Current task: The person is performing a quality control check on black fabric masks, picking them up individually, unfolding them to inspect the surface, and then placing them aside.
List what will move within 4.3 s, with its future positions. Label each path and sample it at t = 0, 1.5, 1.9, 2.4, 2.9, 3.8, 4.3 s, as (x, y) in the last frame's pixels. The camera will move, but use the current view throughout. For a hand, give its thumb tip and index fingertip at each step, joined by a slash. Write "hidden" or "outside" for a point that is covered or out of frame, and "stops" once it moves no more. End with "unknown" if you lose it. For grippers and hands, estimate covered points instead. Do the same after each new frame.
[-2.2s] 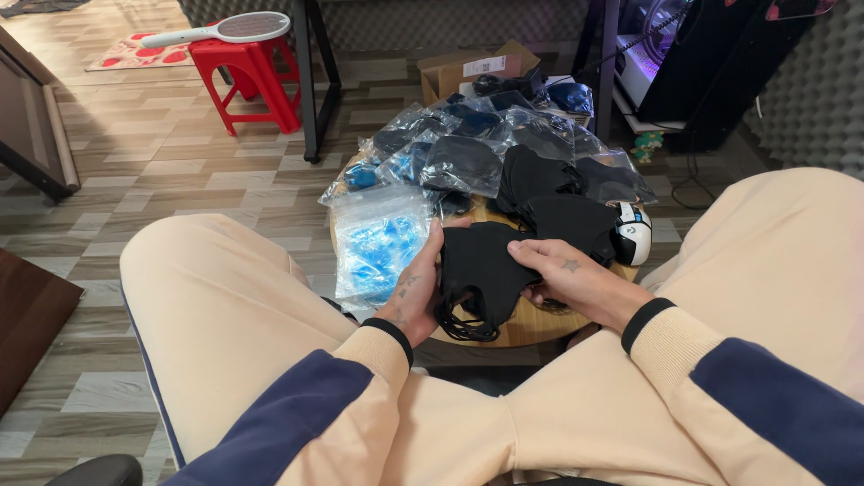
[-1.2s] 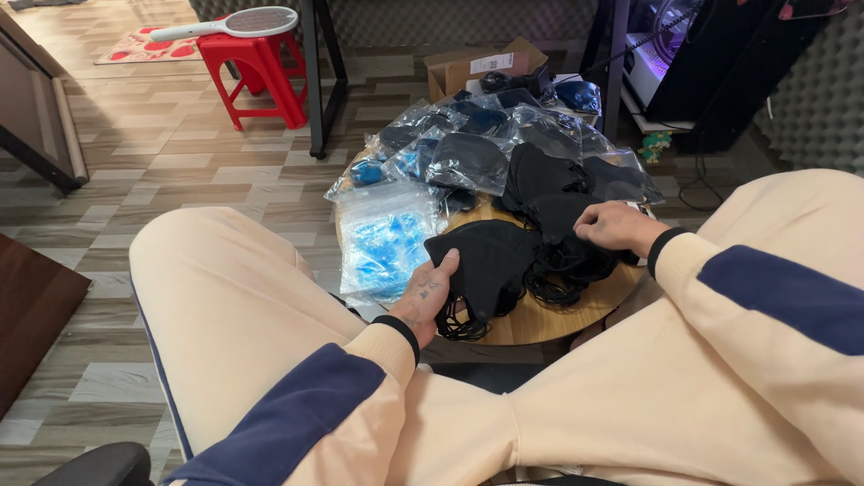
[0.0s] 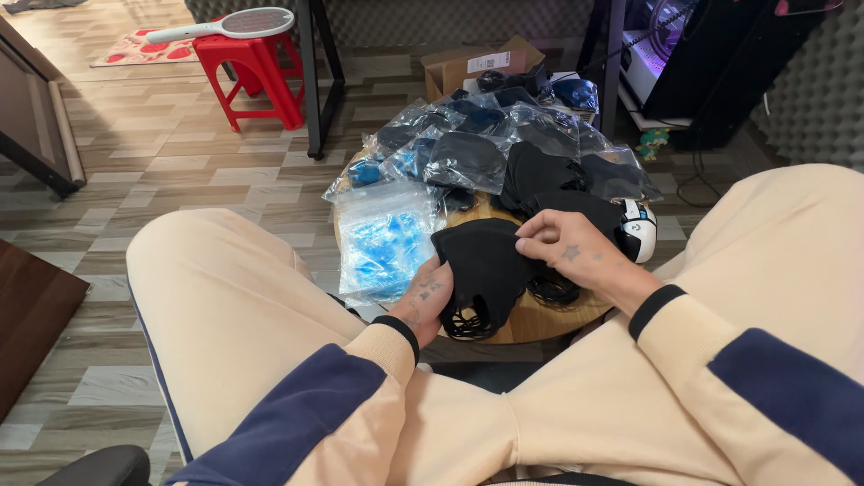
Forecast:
black fabric mask: hidden hidden hidden (566, 220) (566, 227) (483, 265) (486, 267)
left hand: (476, 231)/(463, 242) (438, 212)/(473, 212) (464, 239)/(464, 253) (457, 240)/(448, 256) (452, 242)/(441, 257) (477, 231)/(460, 244) (470, 224)/(467, 247)
right hand: (520, 246)/(518, 237) (511, 238)/(502, 260) (517, 231)/(525, 240) (575, 222)/(575, 224) (591, 202)/(592, 196) (516, 247)/(517, 240) (516, 246)/(521, 237)

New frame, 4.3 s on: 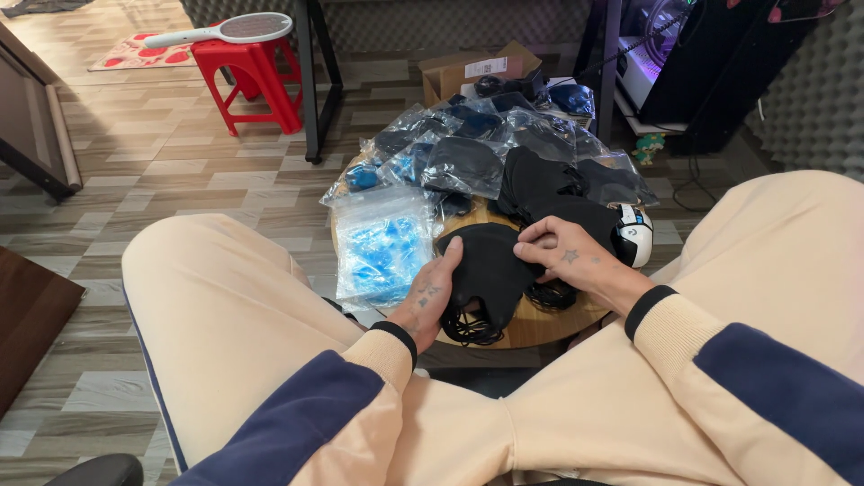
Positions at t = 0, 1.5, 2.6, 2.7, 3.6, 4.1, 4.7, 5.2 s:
small stack of black masks: (482, 278) (472, 274) (463, 270) (462, 287) (481, 279) (476, 270) (478, 274) (469, 275)
black fabric mask: hidden (565, 223) (548, 244) (496, 265) (482, 267) hidden hidden hidden
left hand: (469, 228)/(466, 251) (455, 244)/(441, 255) (437, 245)/(424, 255) (444, 242)/(432, 253) (457, 231)/(466, 250) (430, 213)/(467, 211) (461, 238)/(459, 251) (445, 248)/(438, 258)
right hand: (514, 249)/(519, 240) (569, 220)/(572, 220) (563, 215)/(567, 221) (525, 245)/(520, 245) (510, 247)/(518, 237) (508, 235)/(496, 257) (508, 227)/(510, 245) (573, 230)/(573, 230)

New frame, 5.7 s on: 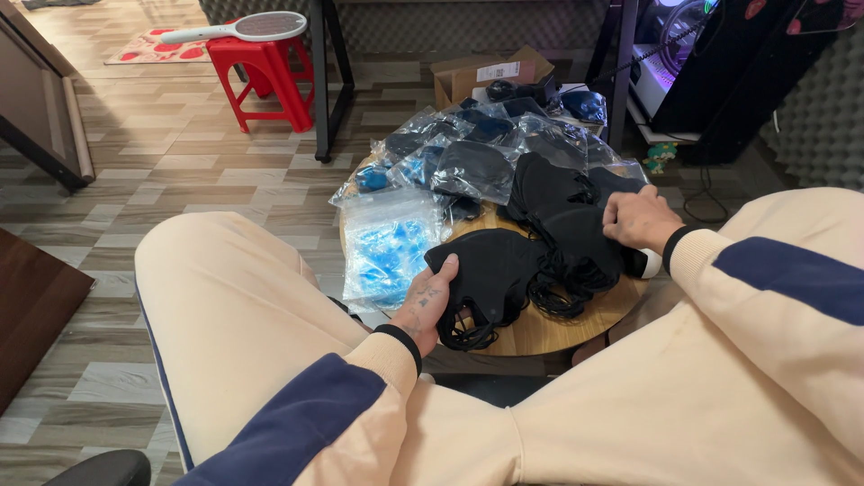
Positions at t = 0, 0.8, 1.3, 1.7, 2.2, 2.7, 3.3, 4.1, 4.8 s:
black fabric mask: (578, 234) (536, 266) (485, 274) (492, 275) hidden hidden hidden hidden hidden
black fabric mask: hidden hidden hidden hidden hidden hidden (574, 233) (598, 220) (486, 273)
left hand: (459, 250)/(450, 260) (446, 247)/(435, 257) (481, 241)/(466, 250) (466, 223)/(478, 249) (441, 217)/(469, 214) (480, 237)/(487, 248) (460, 255)/(444, 261) (451, 251)/(420, 265) (481, 239)/(464, 250)
right hand: (602, 228)/(606, 225) (560, 242)/(552, 244) (520, 263)/(525, 258) (523, 265)/(526, 258) (519, 247)/(508, 262) (520, 243)/(509, 255) (585, 234)/(584, 238) (630, 189)/(623, 189) (525, 256)/(531, 249)

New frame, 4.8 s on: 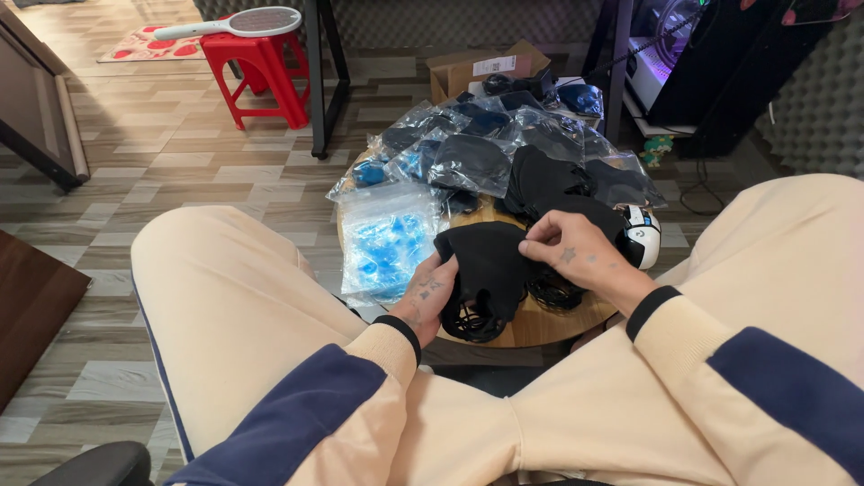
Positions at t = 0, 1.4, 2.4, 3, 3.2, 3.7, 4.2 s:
small stack of black masks: (482, 279) (502, 272) (517, 256) (517, 254) (524, 224) (548, 183) (519, 216)
clear plastic bag: hidden hidden (392, 238) (393, 237) (403, 234) (462, 236) (482, 230)
left hand: (478, 230)/(461, 242) (482, 248)/(472, 239) (375, 255)/(347, 259) (373, 214)/(356, 218) (407, 212)/(386, 205) (472, 227)/(461, 221) (498, 219)/(495, 205)
right hand: (522, 247)/(528, 241) (519, 222)/(520, 228) (516, 244)/(526, 235) (514, 244)/(519, 238) (518, 218)/(524, 212) (542, 180)/(543, 165) (516, 224)/(525, 215)

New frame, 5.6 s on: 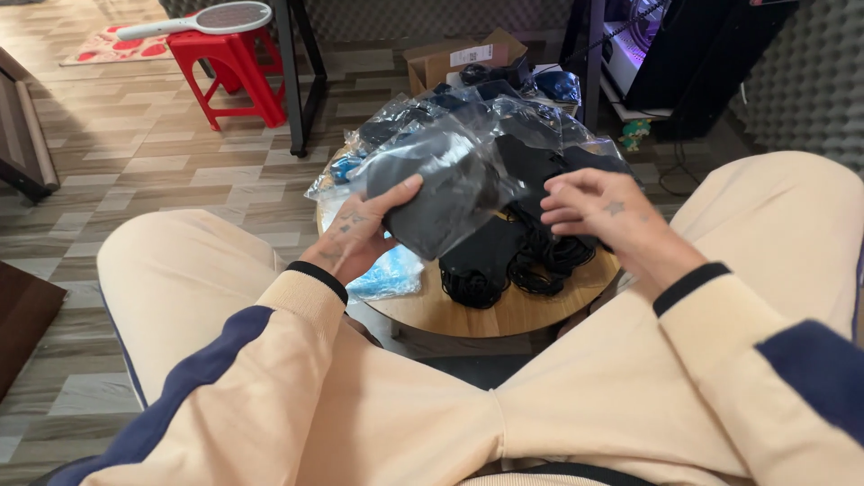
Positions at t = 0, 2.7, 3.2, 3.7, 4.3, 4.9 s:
thick pile of black masks: (556, 240) (556, 240) (556, 240) (556, 240) (556, 240) (523, 225)
left hand: (425, 174)/(422, 178) (473, 284)/(465, 277) (465, 289)/(460, 282) (459, 292)/(453, 283) (462, 300)/(457, 292) (460, 303)/(458, 298)

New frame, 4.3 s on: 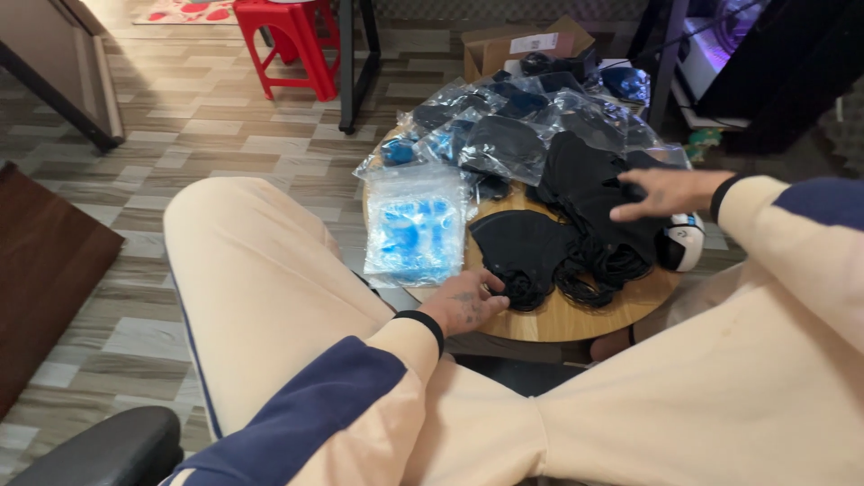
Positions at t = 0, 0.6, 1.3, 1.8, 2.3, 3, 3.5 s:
thick pile of black masks: (612, 240) (611, 238) (604, 263) (604, 263) (602, 269) (640, 235) (543, 231)
left hand: (508, 299)/(502, 290) (506, 302)/(502, 296) (507, 305)/(502, 295) (509, 297)/(485, 265) (515, 305)/(488, 271) (511, 302)/(491, 266) (487, 291)/(486, 266)
right hand: (612, 215)/(619, 176) (600, 232)/(619, 186) (594, 250)/(618, 217) (587, 266)/(616, 239) (591, 268)/(633, 235) (626, 226)/(642, 189) (536, 206)/(529, 193)

